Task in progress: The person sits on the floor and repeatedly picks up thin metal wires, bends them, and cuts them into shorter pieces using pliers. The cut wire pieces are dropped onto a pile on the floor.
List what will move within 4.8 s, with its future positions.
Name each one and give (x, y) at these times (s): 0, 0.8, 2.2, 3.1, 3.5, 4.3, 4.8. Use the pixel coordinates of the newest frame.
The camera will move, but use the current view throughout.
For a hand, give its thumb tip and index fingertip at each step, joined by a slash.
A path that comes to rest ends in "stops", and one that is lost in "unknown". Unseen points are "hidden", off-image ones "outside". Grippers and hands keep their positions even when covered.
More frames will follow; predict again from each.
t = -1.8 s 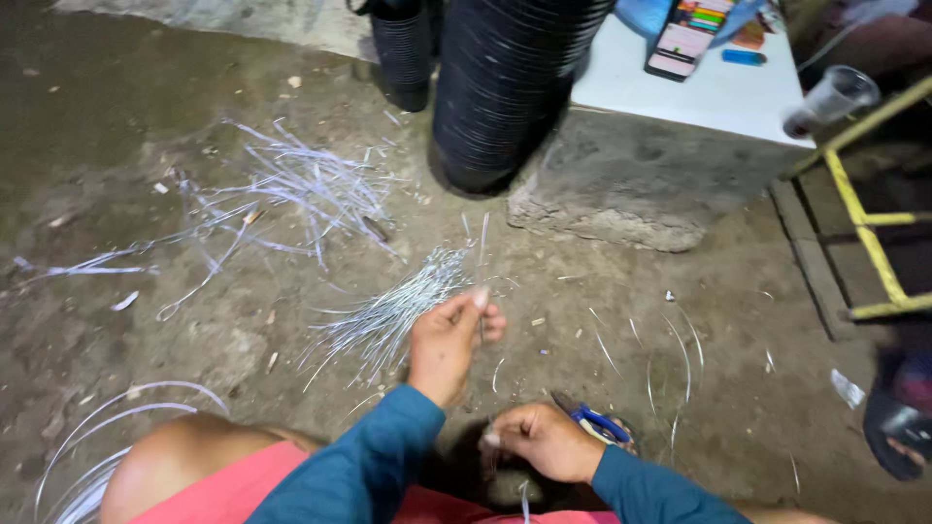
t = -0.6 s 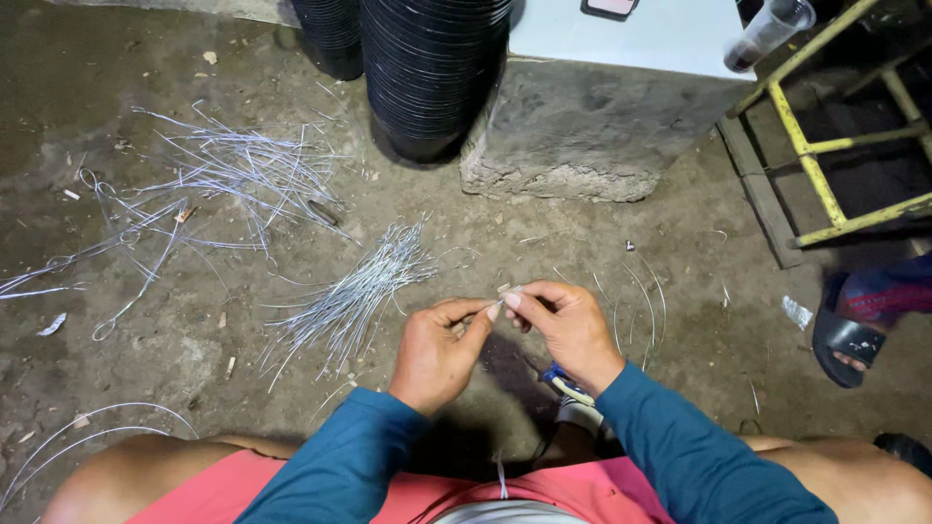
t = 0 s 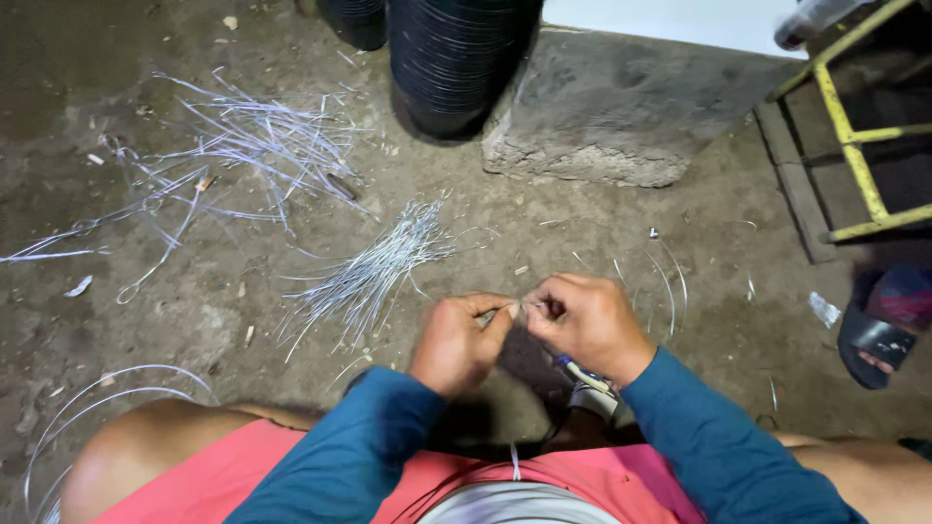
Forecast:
long wire bundle with looped end: (515, 307) (434, 305) hidden (494, 175) (563, 202) (572, 216) (559, 215)
short thin wire piece: hidden hidden hidden (523, 213) (577, 202) (596, 193) (586, 196)
left hand: (508, 314)/(510, 309) (434, 286)/(437, 286) (428, 251)/(430, 251) (490, 182)/(488, 174) (557, 213)/(558, 197) (566, 236)/(570, 221) (554, 236)/(558, 230)
right hand: (530, 306)/(537, 301) (556, 279)/(558, 287) (459, 346)/(458, 336) (526, 233)/(532, 222) (583, 214)/(580, 199) (587, 212)/(583, 216) (568, 221)/(559, 225)

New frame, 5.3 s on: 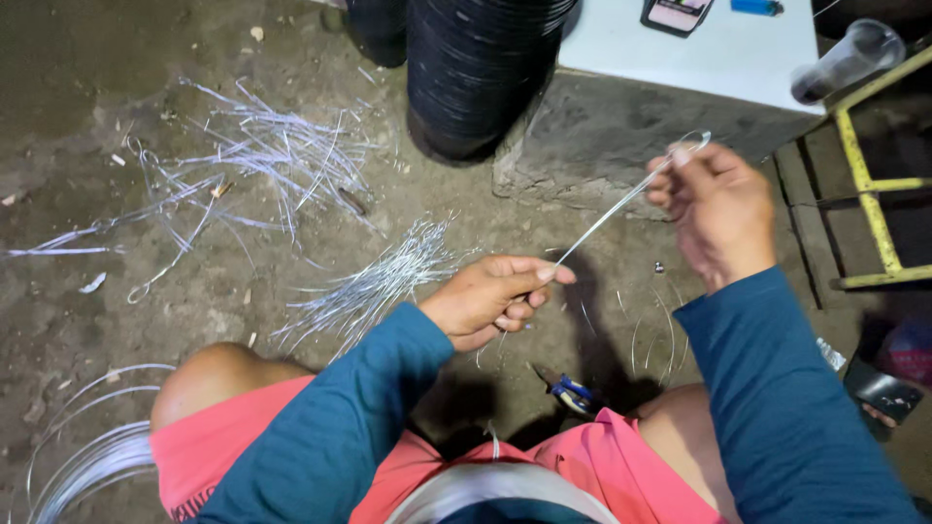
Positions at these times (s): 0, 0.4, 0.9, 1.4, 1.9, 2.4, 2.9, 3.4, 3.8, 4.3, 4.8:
long wire bundle with looped end: (600, 223) (602, 234) (606, 233) (590, 234) (559, 240) (563, 247) (560, 243) (556, 243) (554, 247) (550, 247) (542, 250)
short thin wire piece: (684, 143) (694, 152) (732, 137) (711, 159) (580, 229) (570, 241) (570, 238) (571, 239) (570, 243) (566, 242) (546, 266)
left hand: (545, 275)/(567, 281) (552, 282)/(578, 288) (546, 288)/(569, 295) (534, 287)/(547, 290) (559, 256)/(553, 230) (554, 262)/(562, 242) (551, 256)/(551, 240) (547, 255)/(545, 247) (547, 256)/(544, 247) (543, 257)/(545, 256) (532, 259)/(530, 249)
right hand: (680, 150)/(674, 153) (700, 151)/(698, 151) (702, 159)/(703, 153) (681, 178)/(678, 167) (574, 240)/(571, 234) (578, 249)/(567, 244) (599, 236)/(575, 233) (609, 236)/(590, 236) (600, 238)/(583, 236) (591, 239)/(581, 235) (558, 293)/(555, 275)

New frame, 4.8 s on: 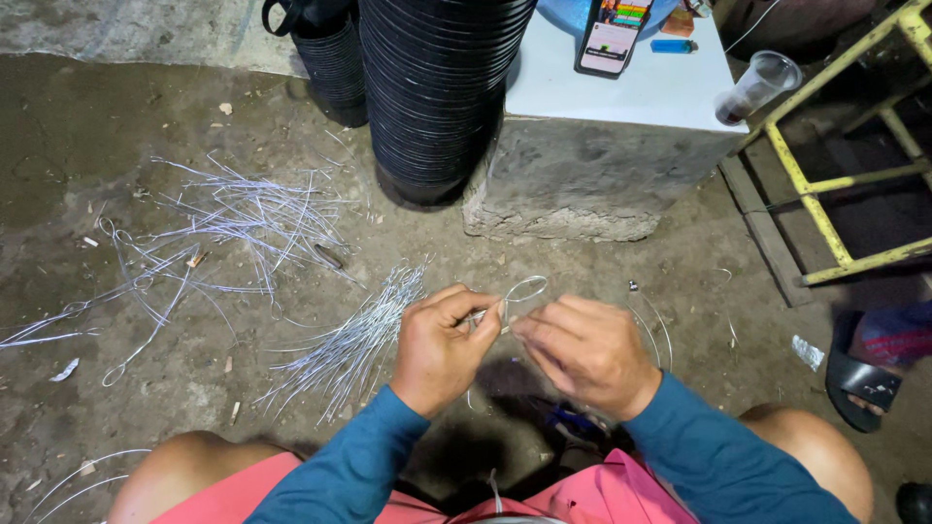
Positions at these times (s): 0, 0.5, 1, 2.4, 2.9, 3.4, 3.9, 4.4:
long wire bundle with looped end: (504, 301) (524, 332) (504, 304) (520, 329) (495, 306) (516, 328) (500, 311) (501, 307)
short thin wire piece: (507, 319) (529, 321) (512, 322) (515, 319) (501, 315) (513, 320) (501, 319) (504, 314)
left hand: (495, 311)/(492, 302) (515, 341)/(519, 332) (495, 311)/(492, 300) (504, 339)/(508, 325) (487, 315)/(487, 303) (500, 339)/(503, 325) (486, 317)/(488, 304) (490, 321)/(490, 307)
right hand: (522, 342)/(515, 327) (537, 316)/(531, 311) (530, 336)/(524, 323) (532, 315)/(531, 314) (514, 323)/(510, 319) (527, 318)/(527, 316) (515, 331)/(506, 334) (516, 322)/(513, 321)

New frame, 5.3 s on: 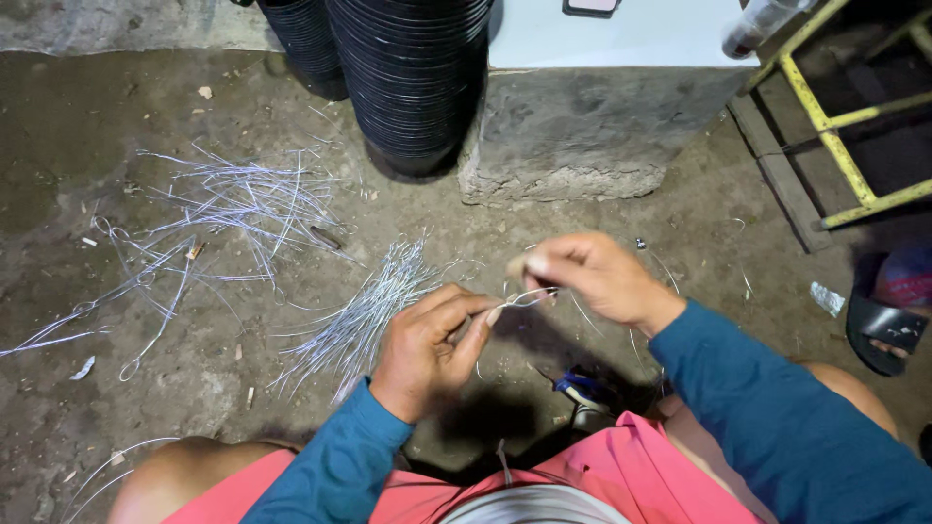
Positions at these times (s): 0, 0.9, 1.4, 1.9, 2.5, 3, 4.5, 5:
long wire bundle with looped end: (507, 304) (512, 326) (501, 310) (500, 308) (500, 315) (526, 352) (518, 349) (513, 311)
left hand: (491, 320)/(493, 305) (496, 343)/(502, 326) (491, 321)/(494, 317) (492, 315)/(495, 317) (495, 324)/(491, 320) (510, 370)/(519, 354) (496, 366)/(496, 356) (521, 339)/(510, 308)
right hand: (534, 265)/(519, 278) (531, 336)/(539, 324) (525, 341)/(524, 292) (512, 318)/(514, 299) (523, 330)/(517, 313) (537, 348)/(542, 363) (532, 359)/(537, 364) (530, 305)/(523, 307)

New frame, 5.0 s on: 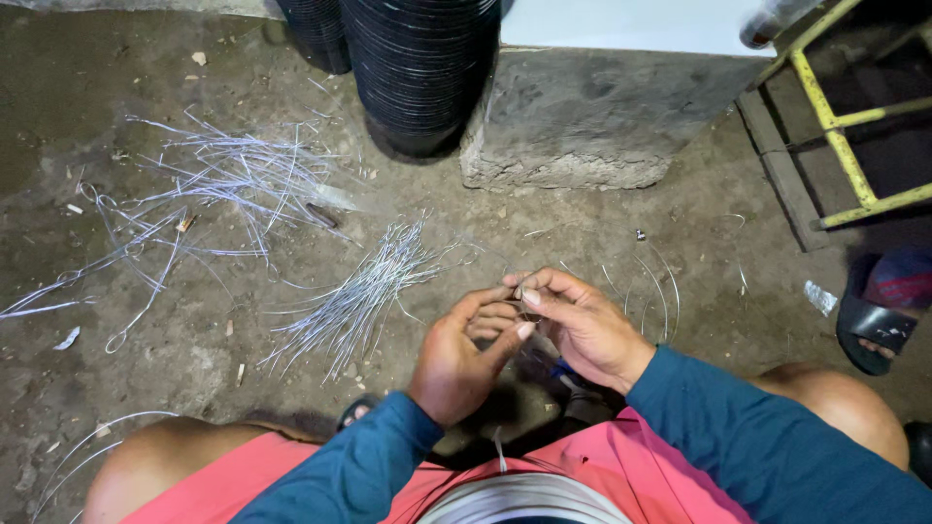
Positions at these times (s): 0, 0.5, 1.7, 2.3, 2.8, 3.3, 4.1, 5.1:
blue and cream handled pliers: (571, 378) (571, 378) (571, 378) (571, 378) (571, 378) (571, 378) (556, 361) (493, 332)
long wire bundle with looped end: (517, 301) (518, 299) (545, 270) (545, 255) (555, 265) (542, 269) (498, 254) (480, 261)
left hand: (524, 331)/(514, 299) (507, 321)/(504, 311) (512, 322)/(520, 334) (510, 320)/(525, 331) (510, 320)/(510, 305) (502, 306)/(499, 294) (475, 295)/(471, 282) (459, 297)/(454, 286)
right hand: (534, 296)/(527, 298) (527, 294)/(517, 302) (533, 315)/(527, 317) (535, 315)/(528, 320) (530, 303)/(529, 305) (554, 289)/(544, 293) (572, 377)/(581, 353) (517, 359)/(523, 344)

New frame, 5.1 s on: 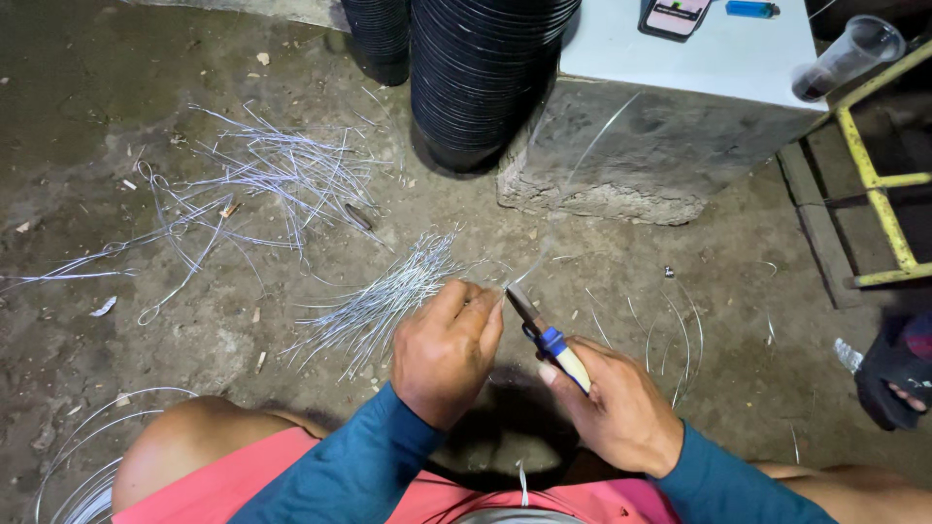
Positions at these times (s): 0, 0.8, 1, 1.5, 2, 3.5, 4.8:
blue and cream handled pliers: (549, 341) (550, 338) (548, 339) (551, 347) (555, 353) (561, 359) (547, 382)
long wire bundle with looped end: (524, 274) (521, 273) (516, 275) (520, 278) (529, 274) (566, 267) (575, 260)
left hand: (499, 306)/(495, 295) (498, 303)/(495, 293) (496, 301)/(493, 291) (495, 301)/(497, 309) (496, 305)/(501, 309) (498, 311)/(514, 322) (506, 316)/(529, 322)
right hand: (546, 375)/(553, 362) (539, 373)/(548, 370) (540, 371)/(540, 348) (539, 372)/(550, 359) (537, 377)/(533, 351) (544, 371)/(544, 347) (547, 396)/(557, 387)

